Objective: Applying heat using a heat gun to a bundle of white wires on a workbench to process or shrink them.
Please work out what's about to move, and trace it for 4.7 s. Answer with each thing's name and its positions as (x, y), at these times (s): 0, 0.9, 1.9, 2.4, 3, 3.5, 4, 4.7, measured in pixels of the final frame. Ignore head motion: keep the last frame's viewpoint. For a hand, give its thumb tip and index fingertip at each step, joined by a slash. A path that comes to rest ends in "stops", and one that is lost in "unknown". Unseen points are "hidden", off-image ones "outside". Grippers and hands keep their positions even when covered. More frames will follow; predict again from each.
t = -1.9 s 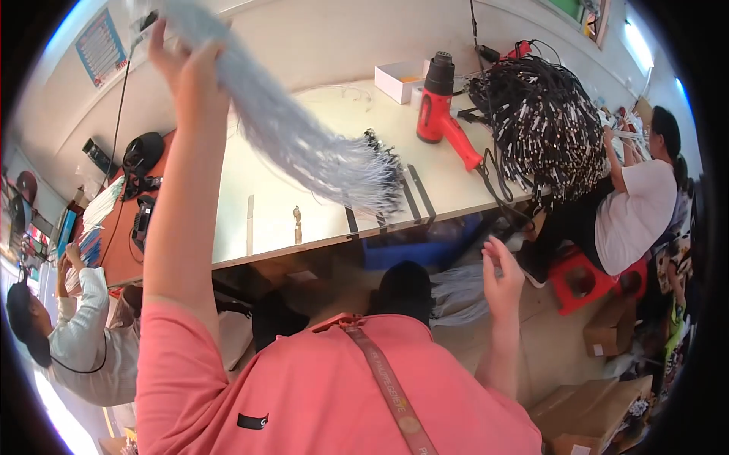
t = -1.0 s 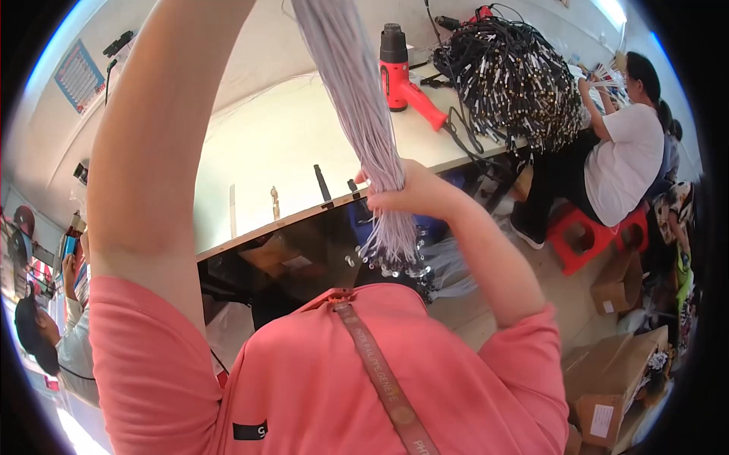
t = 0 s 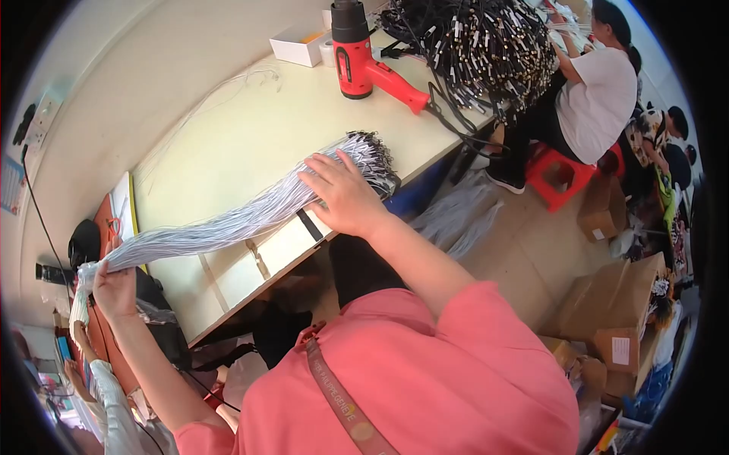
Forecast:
bundle of white wires with black ends: (241, 224) (233, 219) (279, 235) (283, 232) (285, 228) (255, 243) stops
left hand: (108, 262)/(114, 245) (324, 191)/(304, 162) (314, 189)/(319, 197) (318, 190)/(321, 199) (310, 188)/(314, 190) (316, 215)/(321, 194) (323, 220)/(329, 204) (320, 216)/(324, 200)
right hand: (317, 203)/(307, 173) (348, 261)/(337, 253) (316, 238)/(301, 234) (317, 238)/(300, 230) (322, 219)/(311, 211) (322, 216)/(310, 207) (326, 220)/(318, 195) (319, 213)/(312, 191)

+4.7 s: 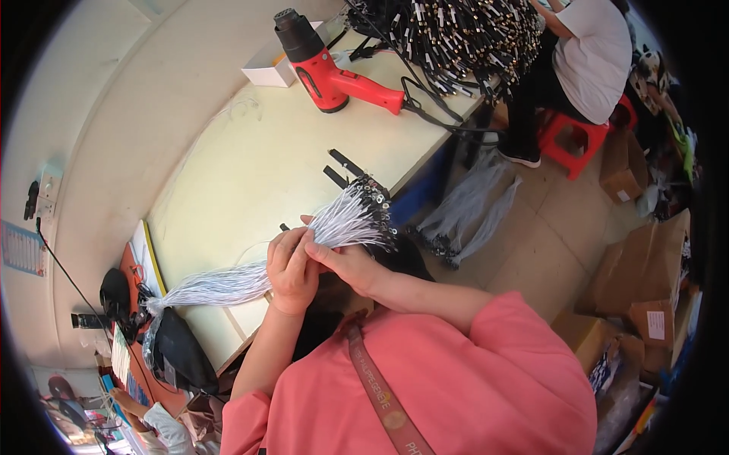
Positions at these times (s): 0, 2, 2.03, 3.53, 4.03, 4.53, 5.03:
bundle of white wires with black ends: (260, 278) (268, 246) (268, 246) (268, 246) (268, 246) (268, 246) (274, 237)
thin rubber band: hidden hidden hidden (372, 257) (364, 267) (365, 300) (403, 276)
left hand: (313, 245)/(311, 230) (280, 92)/(288, 89) (279, 91)/(288, 88) (370, 256)/(366, 253) (359, 275)/(353, 268) (355, 281)/(348, 273) (306, 208)/(282, 176)

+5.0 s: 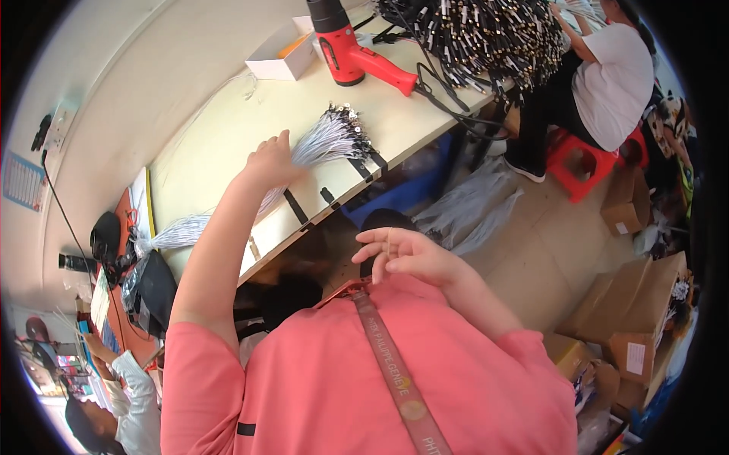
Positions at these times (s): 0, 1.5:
bundle of white wires with black ends: (269, 196) (250, 248)
left hand: (305, 171)/(287, 138) (316, 208)/(305, 190)
right hand: (391, 268)/(360, 239) (309, 193)/(300, 183)

